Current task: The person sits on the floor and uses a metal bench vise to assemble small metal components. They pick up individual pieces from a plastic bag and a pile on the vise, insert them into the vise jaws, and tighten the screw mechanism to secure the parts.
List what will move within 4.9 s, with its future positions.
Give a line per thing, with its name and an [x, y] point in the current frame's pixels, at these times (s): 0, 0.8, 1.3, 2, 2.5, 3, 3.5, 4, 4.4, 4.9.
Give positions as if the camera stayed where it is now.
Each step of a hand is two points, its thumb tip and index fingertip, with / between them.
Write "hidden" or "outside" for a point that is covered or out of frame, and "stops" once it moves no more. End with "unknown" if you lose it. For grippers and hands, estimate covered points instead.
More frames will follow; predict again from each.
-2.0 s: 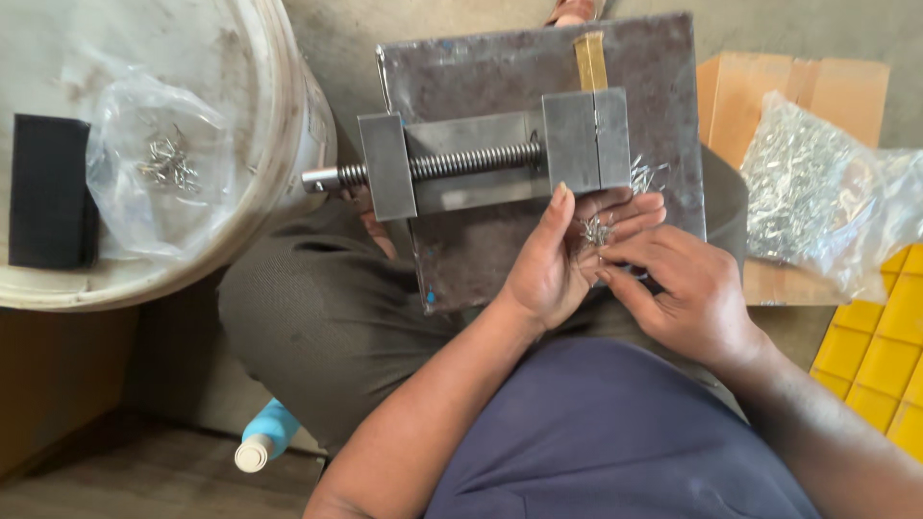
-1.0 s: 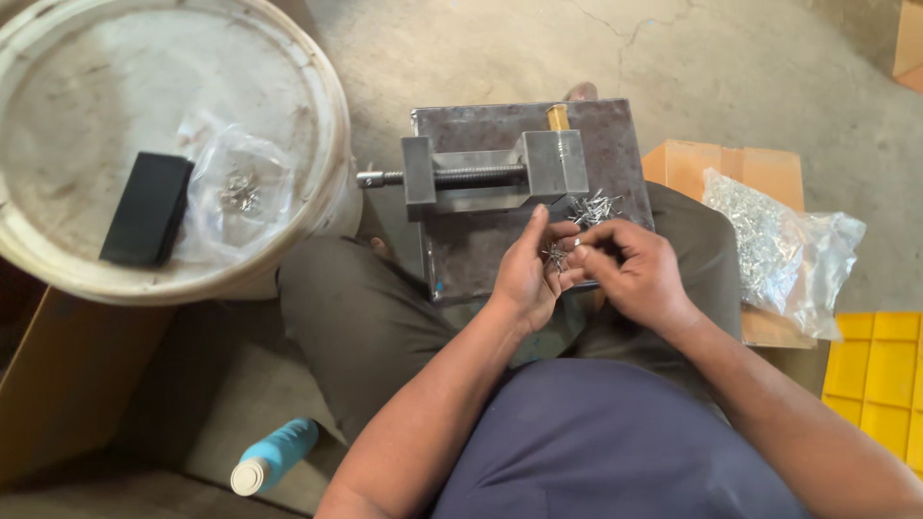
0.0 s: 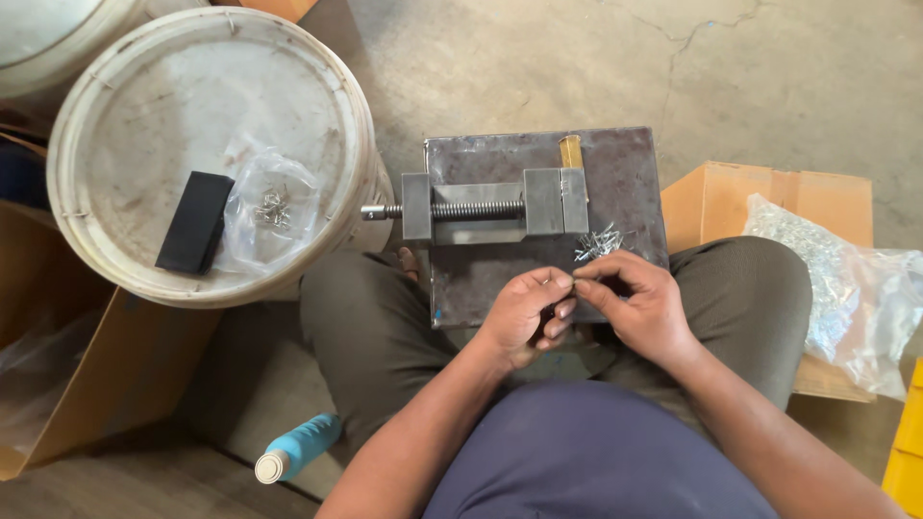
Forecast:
bunch of small bent metal pins: [556, 300] [537, 298] stops
small bent metal pin: [574, 278] [554, 192] [556, 195] hidden hidden hidden hidden hidden hidden hidden
small bent metal pin: hidden hidden hidden hidden [558, 239] [554, 200] stops
left hand: [564, 278]/[566, 291] [524, 261]/[559, 277] [512, 255]/[560, 273] [500, 253]/[569, 288] [519, 253]/[561, 282] [517, 255]/[560, 284] [517, 255]/[560, 284] [516, 255]/[561, 284] [515, 255]/[560, 283] [508, 252]/[560, 279]
right hand: [585, 288]/[584, 277] [568, 194]/[568, 185] [594, 216]/[596, 196] [532, 293]/[525, 276] [570, 242]/[570, 233] [568, 201]/[570, 192] [561, 207]/[561, 198] [558, 205]/[556, 193] [559, 207]/[557, 193] [581, 215]/[580, 196]

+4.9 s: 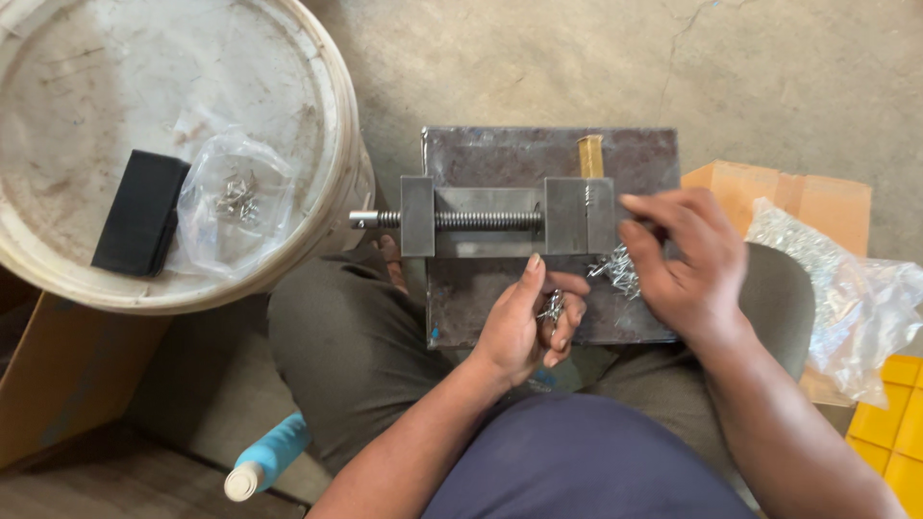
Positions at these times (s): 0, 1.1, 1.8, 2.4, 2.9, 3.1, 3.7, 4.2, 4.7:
small bent metal pin: hidden [566, 304] [617, 251] [588, 198] [588, 198] hidden hidden hidden hidden
left hand: [528, 254]/[582, 286] [543, 255]/[595, 289] [558, 274]/[569, 299] [560, 284]/[581, 289] [527, 254]/[583, 279] [519, 254]/[587, 272] [534, 259]/[593, 270] [571, 286]/[583, 302] [574, 287]/[576, 305]
right hand: [622, 223]/[624, 203] [575, 308]/[579, 297] [622, 254]/[628, 244] [600, 201]/[603, 192] [597, 277]/[600, 261] [581, 300]/[583, 280] [566, 313]/[574, 298] [591, 299]/[595, 291] [596, 301]/[602, 292]

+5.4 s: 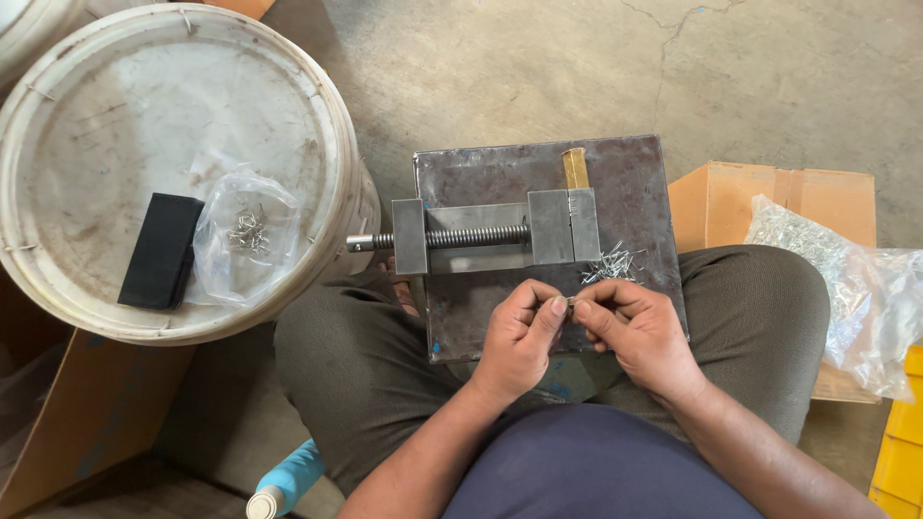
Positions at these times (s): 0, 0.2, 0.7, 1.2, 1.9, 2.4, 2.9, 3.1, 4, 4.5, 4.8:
small bent metal pin: [571, 301] [572, 299] [570, 224] [566, 216] [562, 216] [565, 216] hidden hidden hidden hidden hidden
small bent metal pin: hidden hidden [554, 287] [559, 289] [559, 292] [559, 293] [568, 304] [572, 301] [573, 308] [582, 290] [578, 220]
left hand: [558, 303]/[562, 313] [552, 298]/[556, 308] [541, 290]/[545, 303] [545, 291]/[549, 306] [544, 293]/[552, 304] [545, 295]/[554, 306] [559, 304]/[564, 324] [559, 301]/[566, 322] [563, 309]/[570, 322] [550, 301]/[557, 317] [551, 304]/[558, 320]
right hand: [584, 308]/[576, 305] [589, 300]/[591, 291] [586, 232]/[587, 223] [573, 227]/[572, 213] [566, 257]/[578, 209] [579, 280]/[590, 243] [577, 317]/[574, 301] [584, 307]/[581, 297] [579, 316]/[579, 297] [590, 292]/[596, 281] [589, 223]/[591, 214]

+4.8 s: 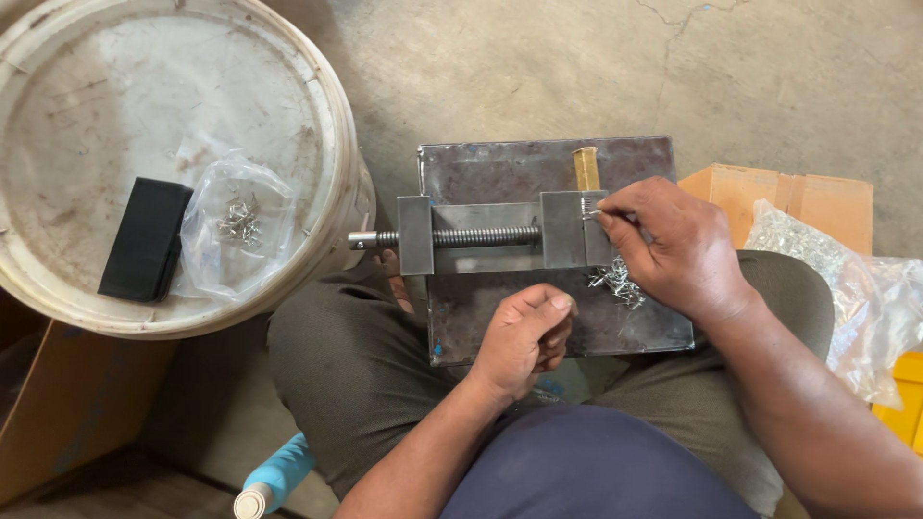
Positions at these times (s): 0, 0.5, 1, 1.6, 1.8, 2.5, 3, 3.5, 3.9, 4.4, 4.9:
small bent metal pin: hidden hidden hidden [559, 301] [565, 297] [585, 214] [584, 217] hidden hidden hidden hidden
left hand: [561, 300]/[567, 316] [553, 292]/[569, 315] [510, 271]/[574, 279] [541, 280]/[569, 303] [550, 286]/[560, 310] [555, 285]/[573, 306] [554, 283]/[579, 304] [531, 269]/[560, 324] [525, 272]/[576, 318] [513, 264]/[569, 314] [541, 283]/[573, 327]
right hand: [606, 218]/[608, 208] [597, 220]/[595, 205] [554, 327]/[555, 301] [572, 304]/[575, 296] [574, 303]/[579, 292] [601, 216]/[603, 208] [600, 223]/[598, 200] [562, 326]/[562, 285] [563, 316]/[562, 297] [576, 298]/[578, 285] [573, 308]/[574, 295]

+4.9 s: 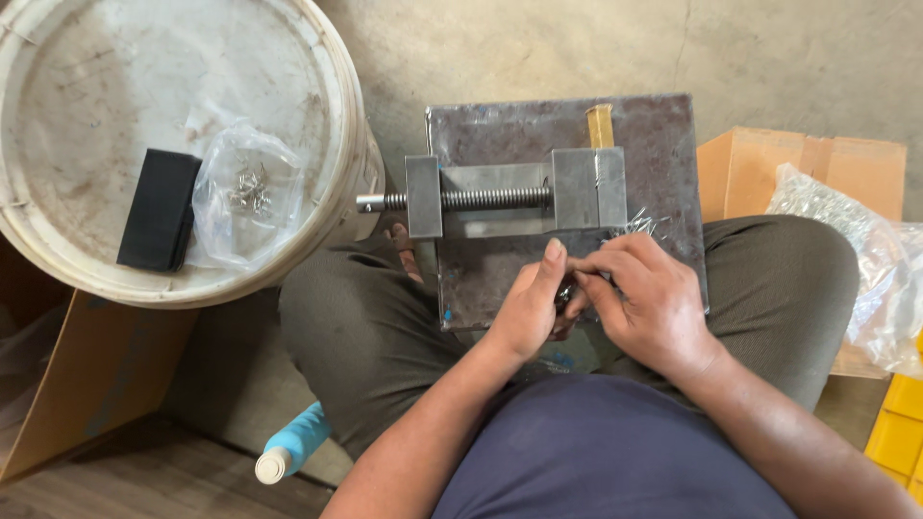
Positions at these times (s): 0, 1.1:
right hand: [585, 273]/[587, 260] [620, 185]/[622, 174]

